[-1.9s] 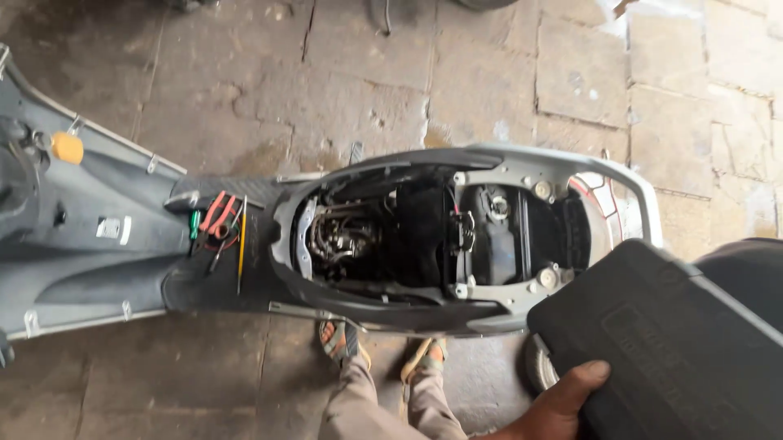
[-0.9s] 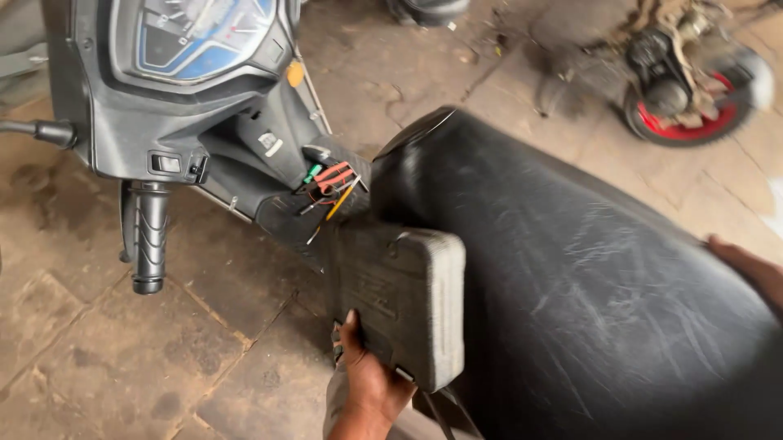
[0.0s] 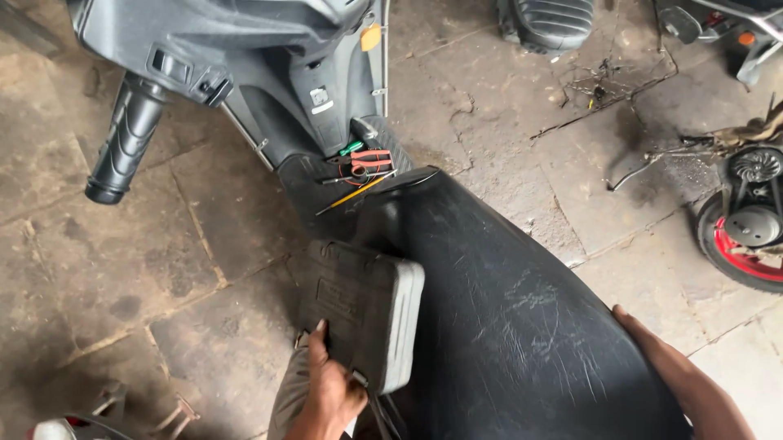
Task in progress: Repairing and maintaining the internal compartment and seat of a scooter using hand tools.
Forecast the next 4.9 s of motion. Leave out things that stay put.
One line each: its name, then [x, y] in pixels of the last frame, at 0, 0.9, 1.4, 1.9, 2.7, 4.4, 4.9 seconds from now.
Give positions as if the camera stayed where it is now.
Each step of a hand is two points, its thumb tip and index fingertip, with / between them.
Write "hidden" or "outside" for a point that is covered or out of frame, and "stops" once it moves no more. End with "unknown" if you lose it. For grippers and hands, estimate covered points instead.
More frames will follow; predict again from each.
dark grey plastic tool case: [361, 313] [287, 206] [332, 148] [346, 157] [346, 157] hidden hidden
black scooter seat: [514, 318] [496, 271] hidden hidden [594, 342] hidden hidden
black plastic storage tub: hidden hidden hidden hidden hidden [503, 266] [527, 271]
left hand: [319, 322]/[364, 316] [274, 207]/[291, 212] [320, 149]/[339, 162] [352, 195]/[352, 211] outside/[625, 437] unknown
right hand: [623, 313]/[603, 349] [602, 338]/[627, 322] unknown

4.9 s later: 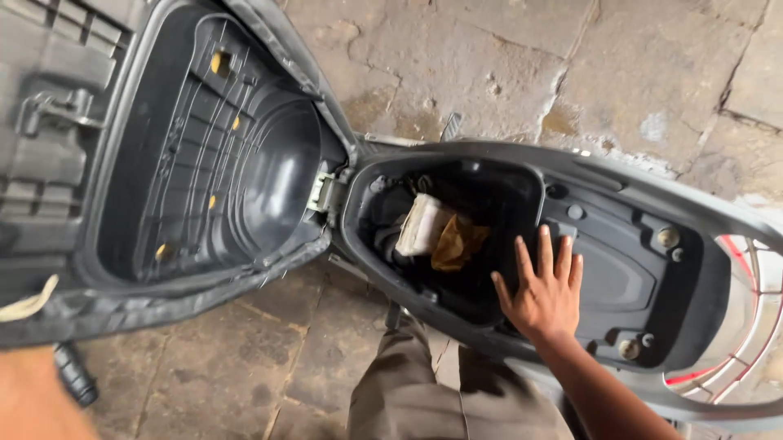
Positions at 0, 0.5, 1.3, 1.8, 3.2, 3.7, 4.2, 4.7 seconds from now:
black scooter seat: hidden [130, 167] [269, 181] stops
black plastic storage tub: [520, 251] [519, 248] [490, 225] [463, 194] [621, 256] [560, 252] [545, 252] [549, 250]
right hand: [496, 275]/[523, 234] [500, 271]/[522, 228] [398, 219]/[403, 194] [387, 161]/[403, 168] [634, 344]/[648, 328] [681, 328]/[725, 299] [636, 251]/[665, 217] [698, 303]/[739, 284]

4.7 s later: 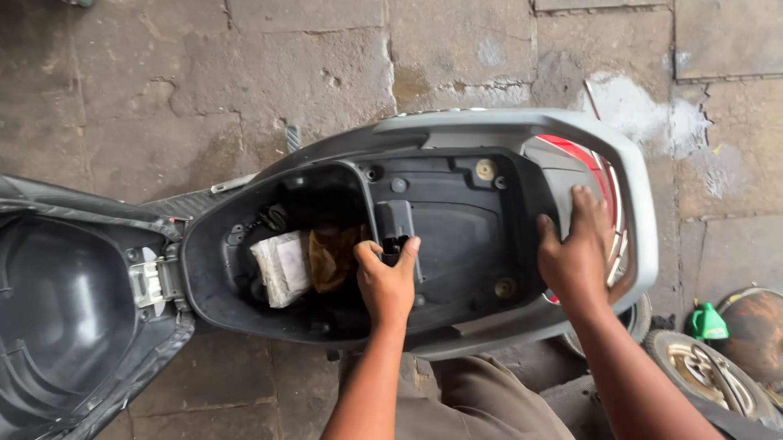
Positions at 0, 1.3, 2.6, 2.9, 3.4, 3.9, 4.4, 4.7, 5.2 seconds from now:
black plastic storage tub: [365, 244] [373, 266] stops
small metal bolt: hidden [502, 416] hidden hidden hidden hidden hidden hidden [526, 295]
left hand: [418, 242]/[381, 251] [495, 408]/[503, 410] [415, 363]/[403, 344] [474, 339]/[467, 317] [503, 329]/[493, 286] stops
right hand: [528, 225]/[551, 188] [514, 401]/[499, 390] [525, 301]/[521, 293] [523, 300]/[521, 292] [523, 301]/[518, 292] [524, 301]/[522, 294] [525, 305]/[527, 302] [519, 306]/[522, 298] [538, 290]/[530, 284]

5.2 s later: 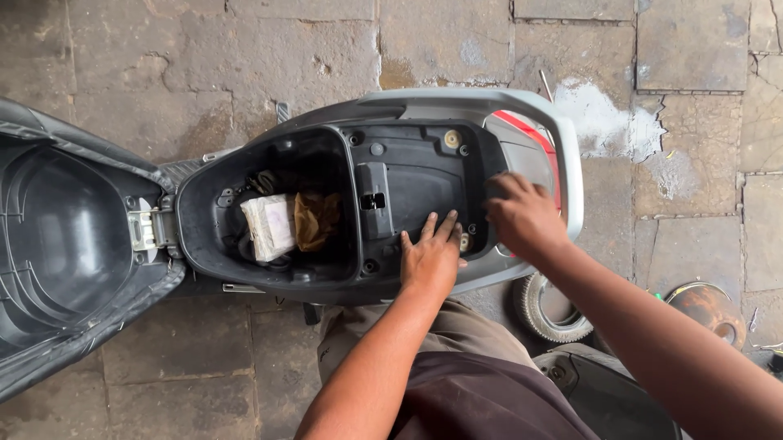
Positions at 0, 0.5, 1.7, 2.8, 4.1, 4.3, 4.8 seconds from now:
left hand: [464, 265]/[457, 226] [464, 263]/[456, 225] [249, 186]/[248, 184] [337, 215]/[342, 209] [460, 160]/[445, 114] [452, 151]/[450, 110] [450, 150]/[452, 111]
right hand: [488, 221]/[482, 217] [479, 232]/[478, 198] [317, 207]/[326, 189] [345, 221]/[344, 208] [475, 150]/[481, 150] [470, 154]/[479, 150] [470, 156]/[478, 148]

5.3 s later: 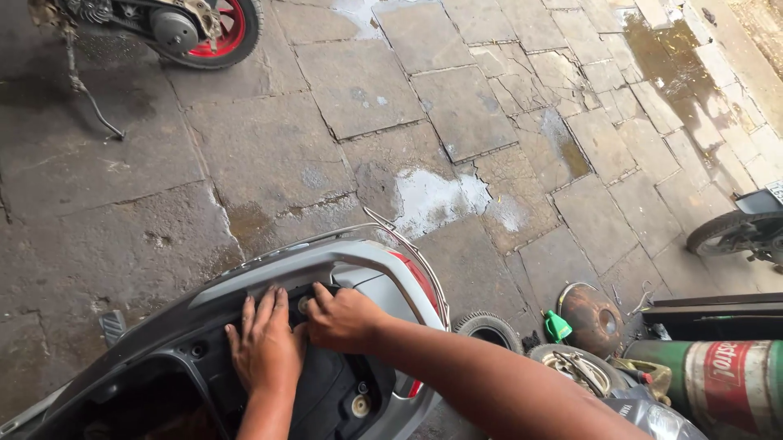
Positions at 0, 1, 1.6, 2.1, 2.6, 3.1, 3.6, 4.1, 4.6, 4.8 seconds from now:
left hand: [306, 328]/[282, 289] [325, 310]/[287, 277] [323, 311]/[285, 279] [321, 312]/[283, 279] [200, 409]/[177, 393] outside outside outside outside outside
right hand: [322, 329]/[328, 315] [347, 293]/[364, 266] [335, 300]/[356, 261] [333, 300]/[354, 261] [254, 405]/[247, 372] outside/[169, 433] outside/[189, 425] outside/[185, 425] outside outside

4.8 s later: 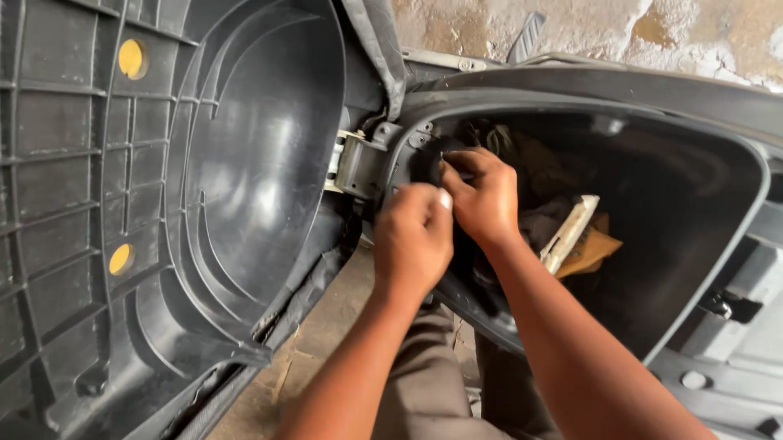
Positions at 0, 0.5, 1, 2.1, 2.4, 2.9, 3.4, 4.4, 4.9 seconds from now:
left hand: [436, 195]/[442, 203] [457, 245]/[453, 261] [466, 242]/[458, 259] [454, 247]/[449, 259] [454, 247]/[449, 257] [455, 248]/[450, 259] [453, 249]/[449, 258] [456, 246]/[451, 257] [459, 245]/[454, 256]
right hand: [438, 166]/[439, 157] [447, 161]/[454, 162] [446, 151]/[454, 151] [440, 147]/[453, 147] [434, 144]/[449, 147] stops

